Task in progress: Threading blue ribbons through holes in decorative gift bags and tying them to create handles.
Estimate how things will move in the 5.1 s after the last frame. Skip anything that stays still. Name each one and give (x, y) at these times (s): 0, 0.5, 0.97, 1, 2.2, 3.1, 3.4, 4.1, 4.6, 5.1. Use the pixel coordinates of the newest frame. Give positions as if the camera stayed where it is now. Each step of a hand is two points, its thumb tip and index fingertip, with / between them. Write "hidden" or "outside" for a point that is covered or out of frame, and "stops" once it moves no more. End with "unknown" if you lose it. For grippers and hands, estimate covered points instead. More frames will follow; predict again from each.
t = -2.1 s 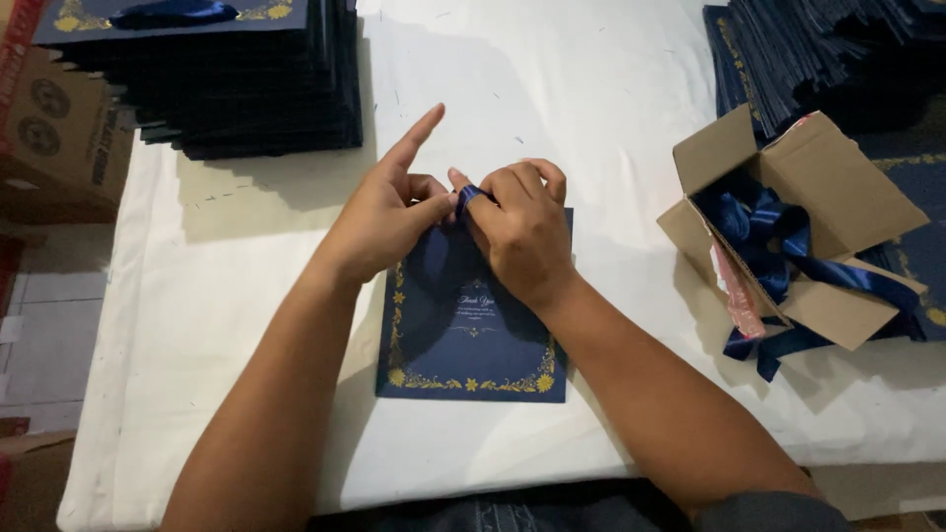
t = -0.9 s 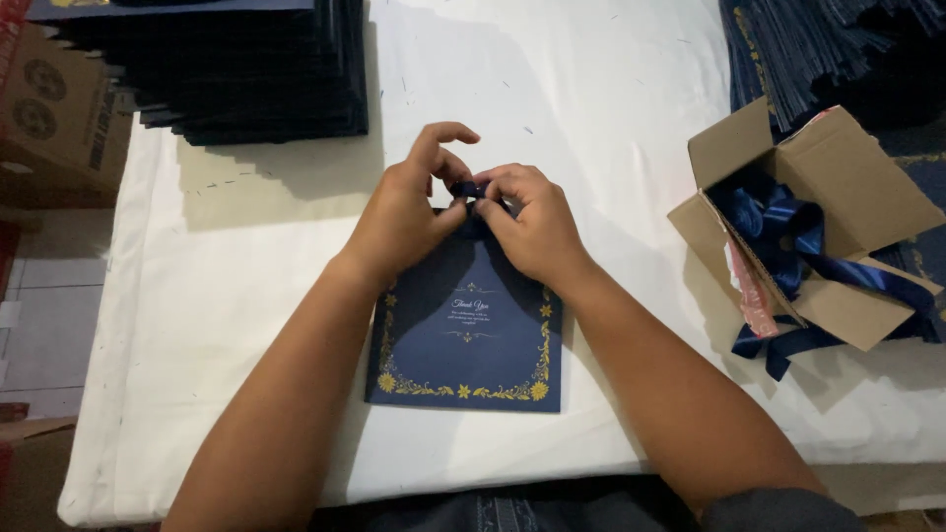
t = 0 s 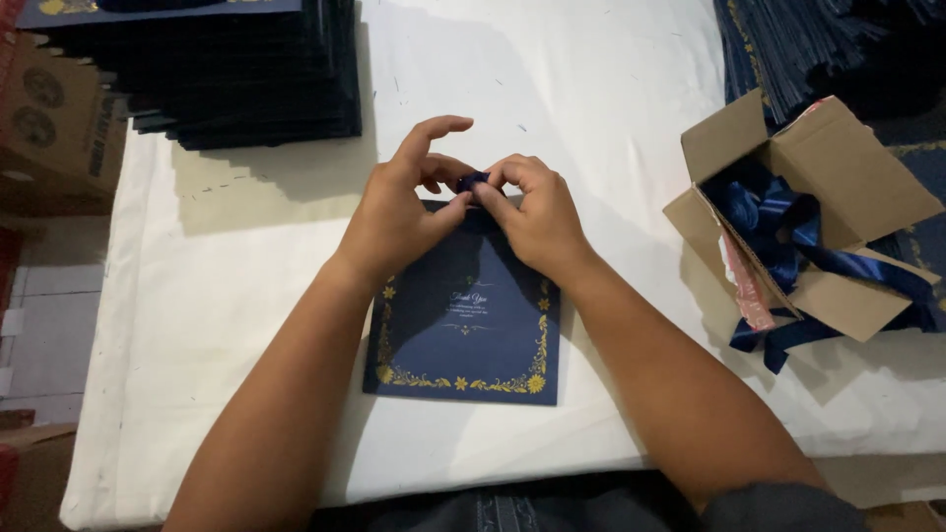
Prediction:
blue satin ribbon: (471, 183) (481, 182) (476, 185) (477, 186) (470, 191) (462, 175) (466, 177) (475, 166) (487, 172) (491, 177)
left hand: (466, 203)/(468, 127) (464, 185)/(455, 106) (475, 176)/(478, 167) (477, 177)/(479, 169) (458, 178)/(467, 176) (434, 147)/(454, 162) (455, 170)/(459, 159) (483, 202)/(478, 158) (490, 202)/(495, 202) (491, 203)/(494, 207)
right hand: (478, 186)/(491, 202) (483, 175)/(477, 163) (486, 182)/(491, 183) (486, 183)/(493, 184) (479, 187)/(478, 182) (478, 184)/(472, 182) (476, 182)/(470, 181) (471, 174)/(477, 175) (484, 166)/(482, 164) (495, 160)/(494, 161)

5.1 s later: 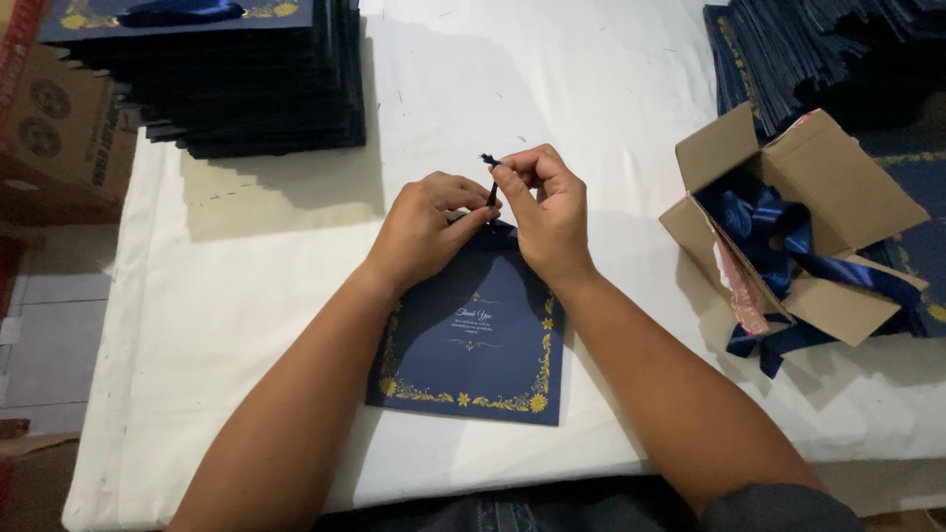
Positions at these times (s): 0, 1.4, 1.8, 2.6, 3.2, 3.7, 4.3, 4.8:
navy gift bag with gold floral border: (470, 318) (586, 410) (561, 382) (563, 347) (553, 207) (496, 305) stops
blue satin ribbon: (492, 185) (668, 406) (551, 420) (552, 374) (434, 121) hidden hidden hidden
left hand: (492, 211)/(495, 214) (521, 397)/(500, 415) (532, 436)/(517, 366) (507, 386)/(509, 328) (413, 184)/(375, 150) (324, 190)/(303, 114) (522, 299)/(514, 211) (521, 298)/(512, 214)
right hand: (496, 168)/(495, 169) (697, 372)/(711, 344) (565, 467)/(544, 384) (591, 404)/(610, 342) (666, 331)/(642, 237) (502, 428)/(501, 350) (805, 227)/(813, 179) (855, 208)/(825, 204)

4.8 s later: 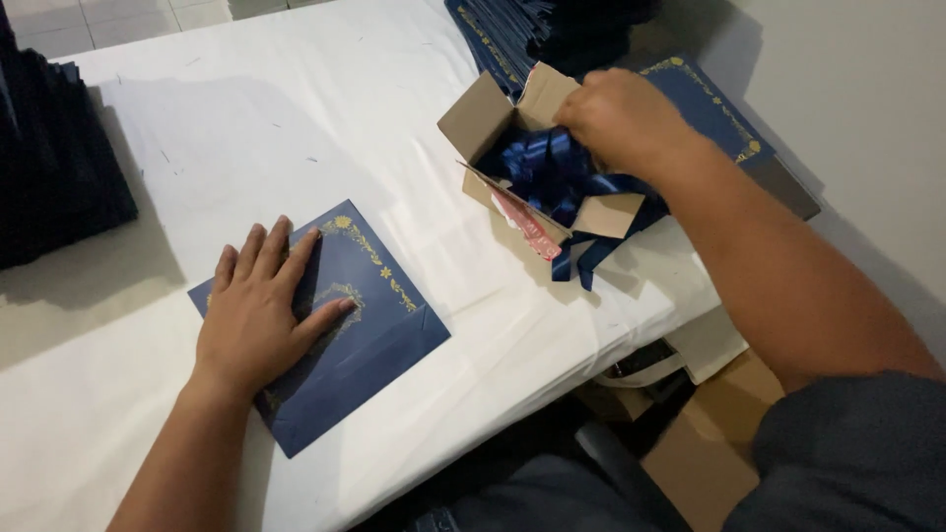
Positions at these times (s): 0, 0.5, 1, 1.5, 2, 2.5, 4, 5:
blue satin ribbon: (613, 185) (641, 96) (268, 266) (207, 250) (412, 192) (385, 218) (394, 212) (397, 210)
left hand: (349, 303)/(313, 228) (347, 300)/(312, 226) (263, 282)/(243, 255) outside (262, 264)/(269, 249) (259, 267)/(248, 254) (263, 264)/(270, 265) (274, 278)/(275, 260)
right hand: (594, 127)/(574, 131) (533, 10)/(516, 9) (282, 277)/(276, 275) (391, 239)/(413, 272) (262, 234)/(225, 193) (264, 261)/(257, 248) (279, 274)/(284, 274) (284, 264)/(290, 276)

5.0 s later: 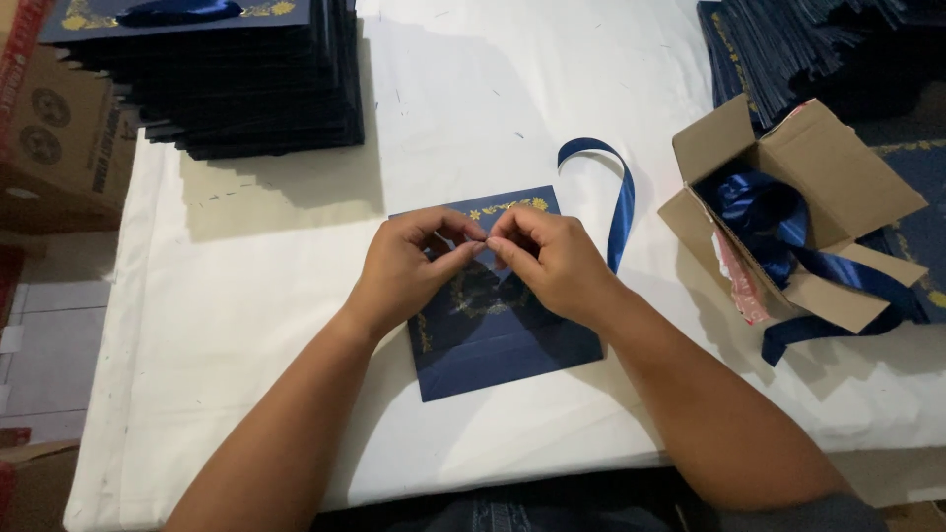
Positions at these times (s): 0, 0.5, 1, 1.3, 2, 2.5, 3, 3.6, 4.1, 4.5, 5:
navy gift bag with gold floral border: (494, 293) (494, 293) (494, 293) (494, 293) (494, 293) (494, 293) (494, 303) (482, 333) (482, 337) stops
blue satin ribbon: (621, 225) (624, 225) (623, 221) (626, 219) (625, 217) (632, 204) (647, 174) (637, 187) (635, 188) (634, 192) (609, 225)
left hand: (478, 249)/(484, 233) (478, 245)/(483, 235) (463, 253)/(475, 238) (476, 248)/(485, 235) (474, 236)/(478, 231) (480, 231)/(485, 240) (501, 229)/(492, 208) (462, 225)/(491, 232) (476, 244)/(496, 234) (481, 245)/(494, 231) (435, 183)/(442, 149)
right hand: (492, 239)/(492, 252) (493, 240)/(488, 242) (489, 243)/(489, 252) (500, 216)/(490, 240) (489, 224)/(488, 236) (491, 234)/(493, 241) (523, 204)/(531, 208) (499, 236)/(509, 241) (496, 237)/(506, 247) (487, 239)/(503, 255) (485, 267)/(495, 224)

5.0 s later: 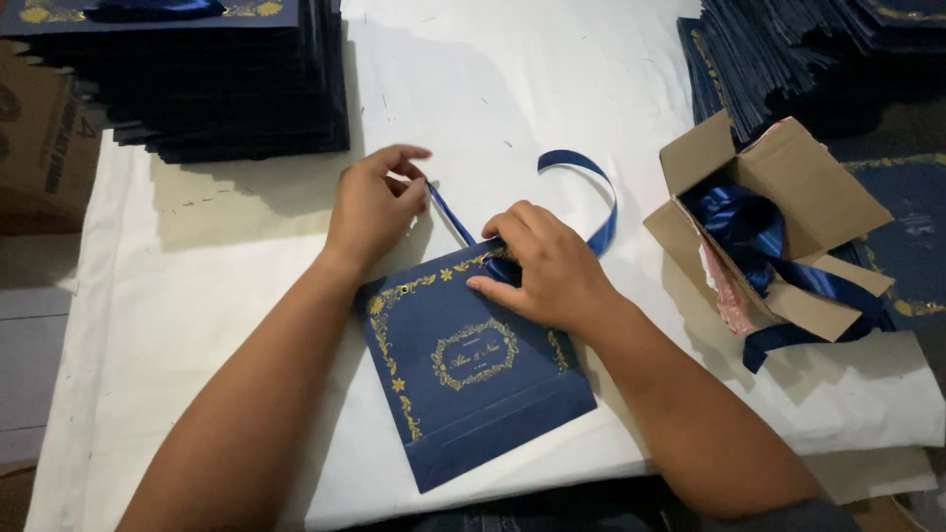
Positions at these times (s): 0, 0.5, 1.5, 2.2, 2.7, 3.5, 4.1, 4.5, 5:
blue satin ribbon: (599, 236) (577, 192) (409, 210) (468, 263) (467, 283) (462, 284) (461, 291) (471, 295) (471, 298)
left hand: (423, 192)/(430, 158) (513, 242)/(495, 236) (228, 128)/(253, 130) (443, 245)/(438, 207) (461, 276)/(458, 248) (441, 269)/(449, 254) (436, 280)/(455, 271) (438, 280)/(457, 269) (451, 278)/(434, 227)
right hand: (476, 279)/(485, 235) (557, 244)/(550, 232) (517, 192)/(531, 274) (458, 270)/(467, 215) (467, 264)/(466, 264) (473, 256)/(464, 252) (477, 263)/(454, 269) (466, 262)/(455, 270) (461, 262)/(455, 263)

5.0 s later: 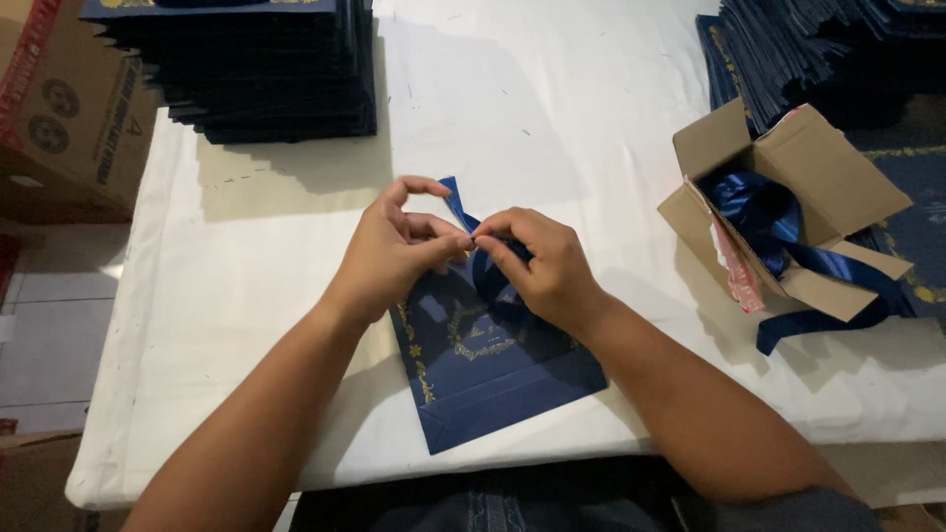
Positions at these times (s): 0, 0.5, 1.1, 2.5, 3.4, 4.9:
navy gift bag with gold floral border: (486, 330) (486, 330) (496, 332) (518, 344) (524, 356) (487, 372)
blue satin ribbon: (486, 266) (485, 274) (477, 220) (494, 231) (457, 290) (471, 293)
left hand: (468, 247)/(454, 200) (432, 242)/(428, 236) (424, 267)/(421, 258) (450, 287)/(467, 285) (414, 229)/(411, 200) (440, 223)/(431, 209)
right hand: (478, 229)/(473, 231) (475, 243)/(479, 236) (459, 271)/(470, 271) (461, 285)/(474, 293) (443, 339)/(470, 284) (497, 297)/(530, 261)

